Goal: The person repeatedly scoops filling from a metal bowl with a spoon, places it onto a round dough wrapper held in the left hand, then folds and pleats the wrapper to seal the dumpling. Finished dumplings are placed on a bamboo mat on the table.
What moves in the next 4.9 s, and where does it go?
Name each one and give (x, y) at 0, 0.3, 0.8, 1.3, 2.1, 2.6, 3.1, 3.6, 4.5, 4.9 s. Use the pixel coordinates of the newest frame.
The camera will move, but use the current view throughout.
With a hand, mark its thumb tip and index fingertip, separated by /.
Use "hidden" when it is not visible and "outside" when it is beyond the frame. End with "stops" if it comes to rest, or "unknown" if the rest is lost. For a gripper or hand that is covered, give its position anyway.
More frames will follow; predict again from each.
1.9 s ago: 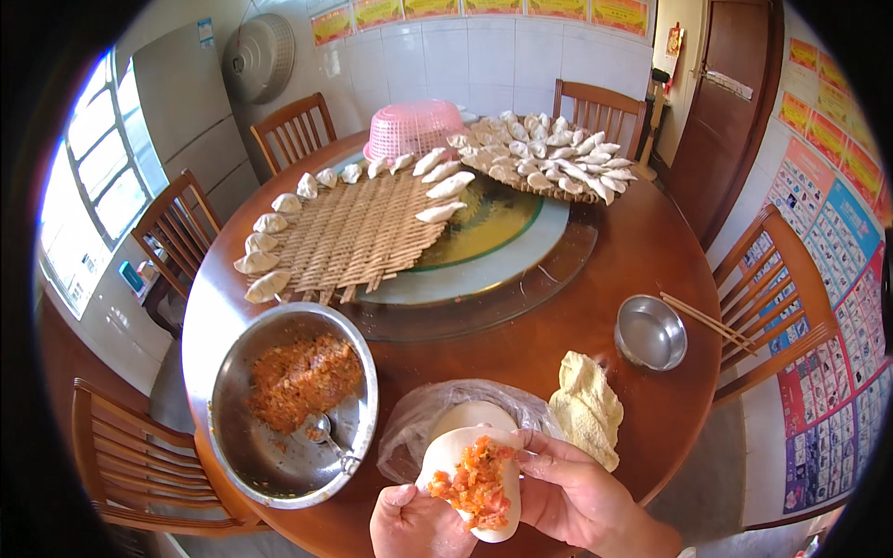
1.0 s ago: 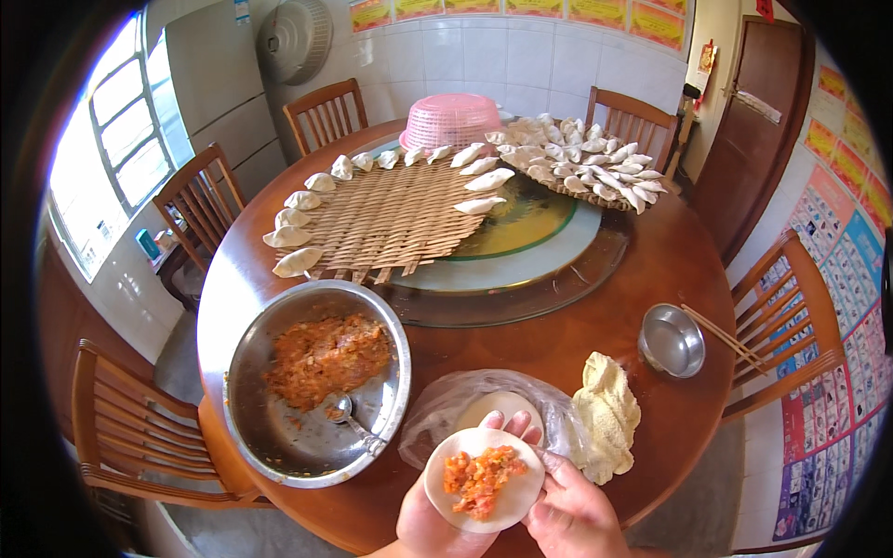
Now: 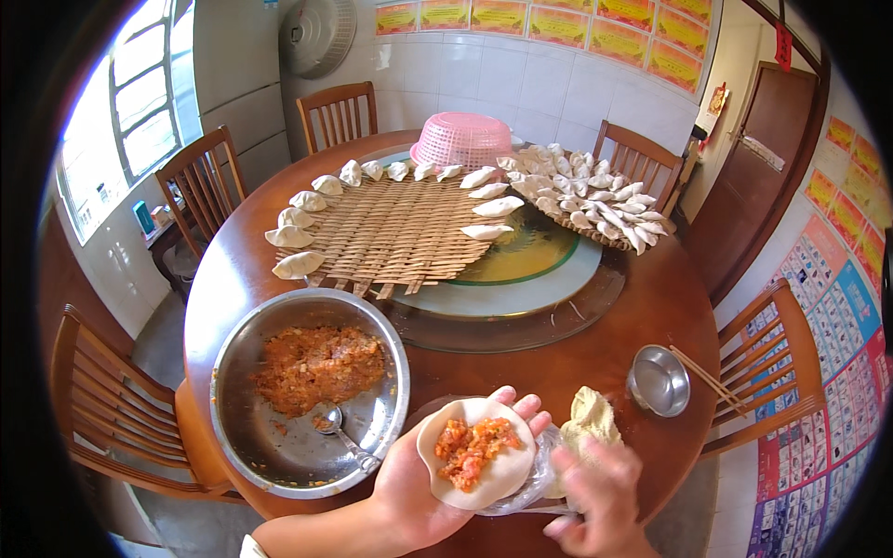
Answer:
filled dough wrapper / dumpling: (476, 453) (457, 466) (446, 462) (441, 468) (447, 469) (451, 476) (453, 486) hidden hidden (482, 477)
left hand: (452, 406)/(509, 389) (429, 419)/(492, 397) (409, 408)/(480, 394) (406, 412)/(480, 400) (414, 413)/(490, 405) (440, 438)/(492, 436) (434, 436)/(494, 435) (500, 486)/(508, 462) (459, 480)/(475, 467) (449, 459)/(461, 453)
right hand: (547, 518)/(557, 470) (480, 548)/(477, 508) outside/(439, 544) (496, 527)/(499, 501) (491, 532)/(490, 530) (478, 464)/(469, 453) (483, 460)/(462, 431) (519, 470)/(524, 459) (498, 481)/(507, 476) (501, 487)/(513, 474)

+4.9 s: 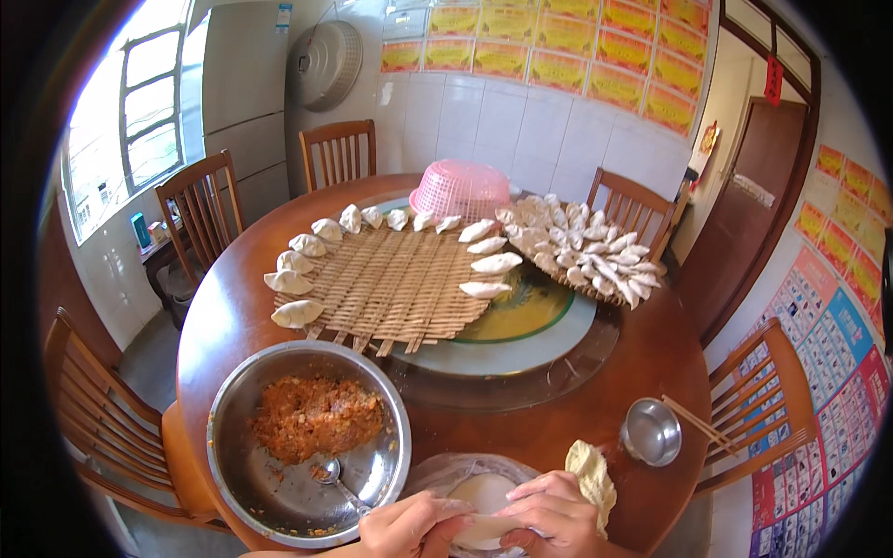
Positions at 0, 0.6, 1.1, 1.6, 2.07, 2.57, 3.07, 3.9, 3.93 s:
filled dough wrapper / dumpling: (483, 530) (487, 528) (492, 527) (502, 520) (509, 514) (513, 513) (506, 523) (493, 517) (494, 516)
left hand: (451, 514)/(464, 509) (454, 513)/(465, 508) (462, 516)/(475, 514) (479, 525)/(489, 511) (475, 518)/(480, 520) (478, 517)/(484, 511) (491, 538)/(500, 517) (471, 519)/(477, 501) (474, 519)/(481, 502)
right hand: (501, 539)/(512, 527) (517, 531)/(516, 521) (513, 524)/(511, 514) (522, 518)/(514, 513) (521, 516)/(509, 503) (522, 511)/(511, 505) (501, 524)/(501, 499) (519, 513)/(510, 510) (521, 511)/(512, 508)

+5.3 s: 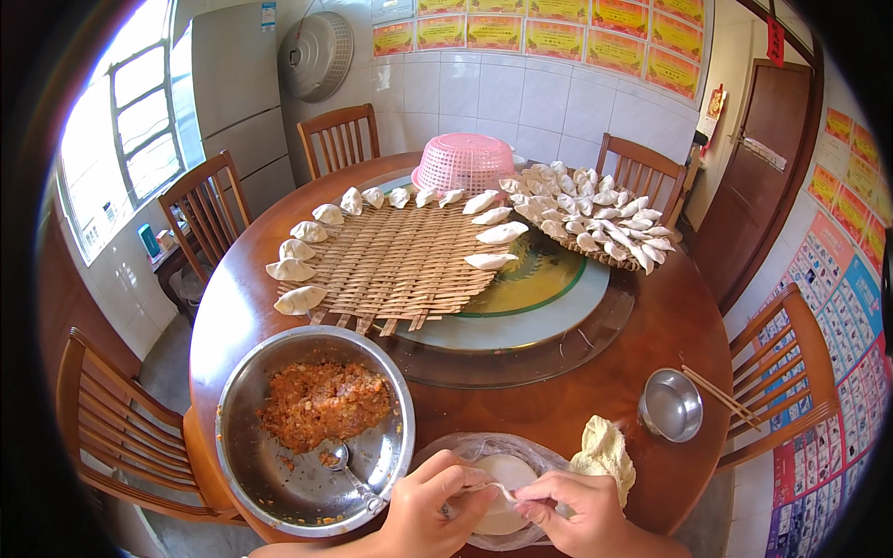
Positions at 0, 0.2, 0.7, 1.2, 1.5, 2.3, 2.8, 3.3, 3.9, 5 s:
filled dough wrapper / dumpling: (500, 498) (505, 502) (506, 502) (505, 503) (506, 504) (511, 507) (503, 516) (502, 524) (491, 515) (500, 499)
left hand: (486, 493)/(484, 484) (488, 505)/(503, 491) (485, 504)/(496, 498) (487, 504)/(492, 484) (484, 507)/(492, 492) (493, 516)/(484, 512) (482, 513)/(485, 510) (486, 513)/(492, 506) (483, 489)/(475, 502) (497, 499)/(490, 505)
right hand: (525, 511)/(522, 499) (526, 509)/(524, 502) (524, 508)/(512, 488) (538, 499)/(524, 496) (534, 502)/(520, 494) (504, 532)/(498, 507) (495, 550)/(482, 480) (502, 557)/(481, 482) (499, 531)/(495, 497) (506, 524)/(510, 494)

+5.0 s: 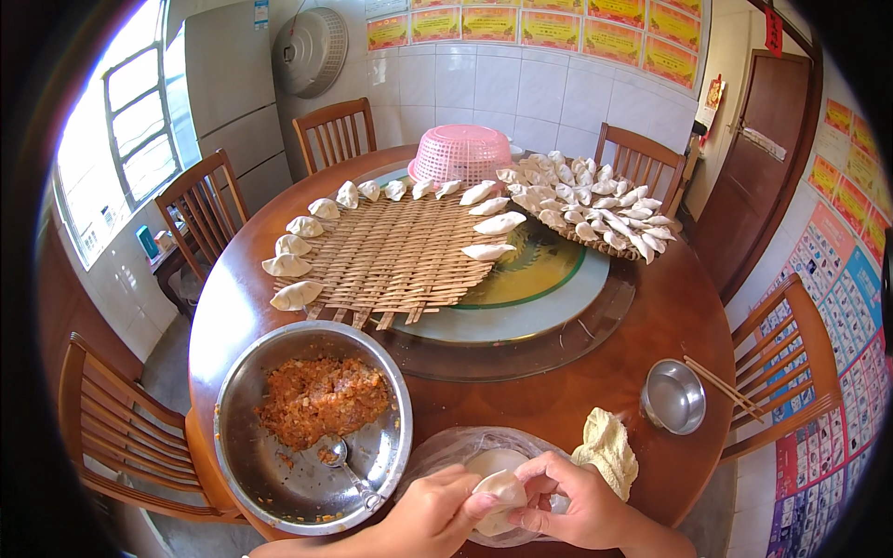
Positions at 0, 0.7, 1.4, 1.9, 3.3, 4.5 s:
filled dough wrapper / dumpling: (500, 495) (512, 496) (519, 484) (528, 481) (517, 483) (510, 505)
left hand: (497, 495)/(490, 501) (504, 515)/(492, 515) (504, 507)/(502, 509) (492, 505)/(498, 508) (492, 508)/(494, 517) (480, 495)/(477, 493)
right hand: (506, 521)/(510, 490) (519, 517)/(516, 484) (528, 502)/(525, 471) (545, 485)/(539, 457) (522, 511)/(509, 470) (516, 510)/(511, 485)

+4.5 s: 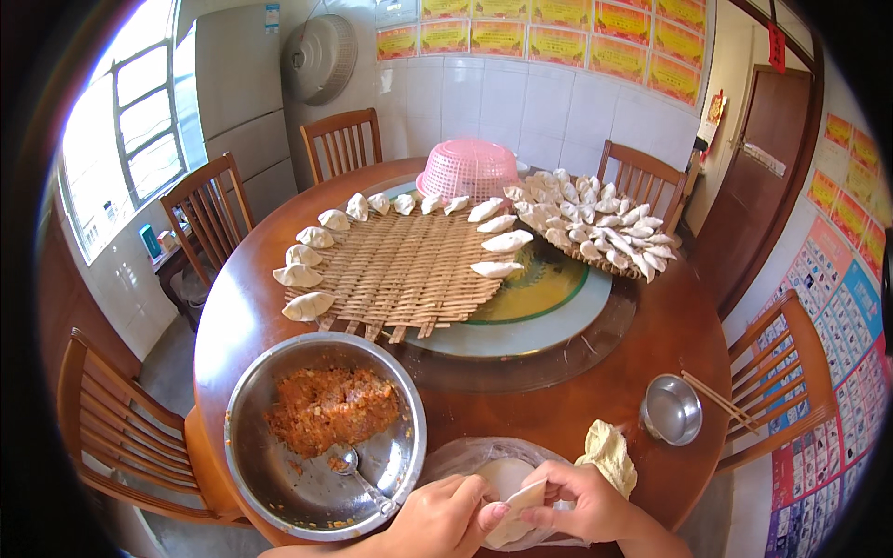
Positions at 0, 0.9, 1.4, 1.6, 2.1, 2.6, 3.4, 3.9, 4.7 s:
filled dough wrapper / dumpling: (516, 511) (485, 293) (490, 293) (490, 295) (485, 295) (485, 297) (485, 297) (485, 297) (462, 293)
pleated white dumpling: (495, 269) (495, 269) (495, 269) (495, 269) (495, 269) (495, 269) (497, 260) (483, 256) (404, 231)
left hand: (490, 501)/(487, 499) outside/(507, 557) outside/(508, 551) (520, 551)/(512, 543) (519, 536)/(524, 517) (517, 530)/(542, 503) (521, 534)/(538, 513) (524, 531)/(532, 506) (526, 531)/(542, 505)
right hand: (523, 515)/(518, 492) (500, 283)/(497, 292) (505, 287)/(498, 297) (502, 291)/(495, 299) (491, 288)/(485, 296) (522, 263)/(527, 283) (530, 254)/(527, 266) (524, 256)/(521, 265) (502, 294)/(504, 306)

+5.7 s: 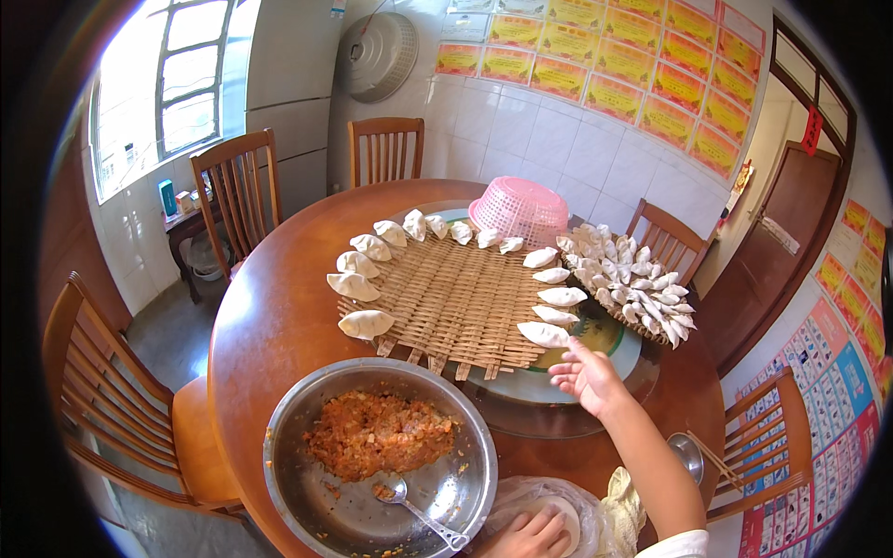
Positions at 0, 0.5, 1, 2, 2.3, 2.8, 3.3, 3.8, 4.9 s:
pleated white dumpling: (366, 324) (366, 324) (366, 324) (366, 324) (366, 324) (388, 343) (371, 337) (368, 338) (414, 357)
plain round dough wrapper: (551, 523) (551, 523) (551, 523) (551, 523) (551, 523) (551, 523) (551, 523) (551, 523) (583, 508)
left hand: outside/(564, 538) outside/(562, 546) outside/(566, 543) outside/(564, 542) outside/(561, 546) outside/(553, 541) outside/(560, 539) outside/(559, 538) (529, 497)/(548, 501)
right hand: (569, 340)/(560, 357) (535, 353)/(527, 356) (531, 353)/(535, 347) (528, 325)/(528, 319) (535, 330)/(553, 317) (402, 340)/(402, 325) (392, 331)/(394, 325) (384, 336)/(372, 322) (605, 493)/(586, 492)

